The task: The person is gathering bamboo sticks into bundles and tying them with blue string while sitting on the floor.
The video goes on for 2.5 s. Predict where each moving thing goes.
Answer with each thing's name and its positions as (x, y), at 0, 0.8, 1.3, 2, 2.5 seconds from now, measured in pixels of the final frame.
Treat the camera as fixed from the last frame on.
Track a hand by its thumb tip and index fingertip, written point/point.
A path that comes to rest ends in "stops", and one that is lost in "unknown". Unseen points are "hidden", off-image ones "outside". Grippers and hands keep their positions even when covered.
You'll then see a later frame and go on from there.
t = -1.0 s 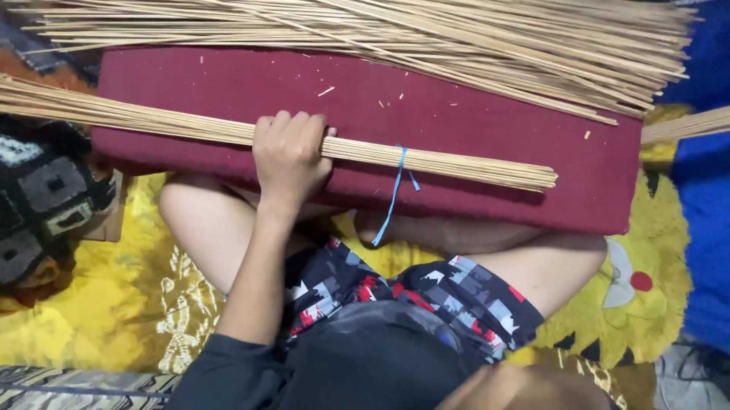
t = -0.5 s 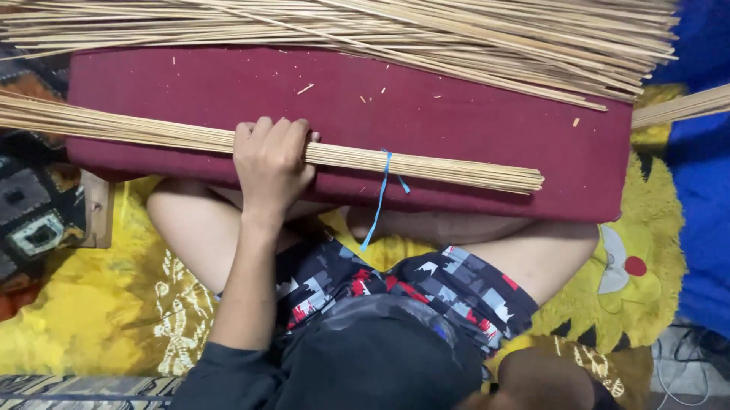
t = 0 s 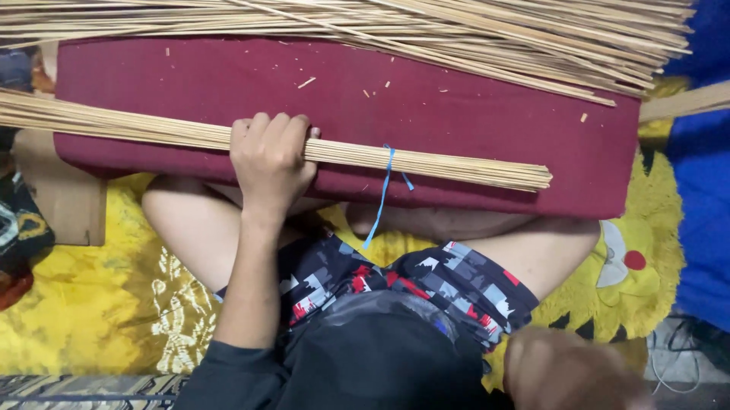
bamboo stick bundle tied with blue string: (274, 143) (281, 140) (272, 138) (261, 134) (263, 134)
right hand: (526, 316)/(486, 338) (583, 105)/(566, 146) (564, 102)/(541, 142) (567, 101)/(531, 121) (580, 102)/(546, 122)

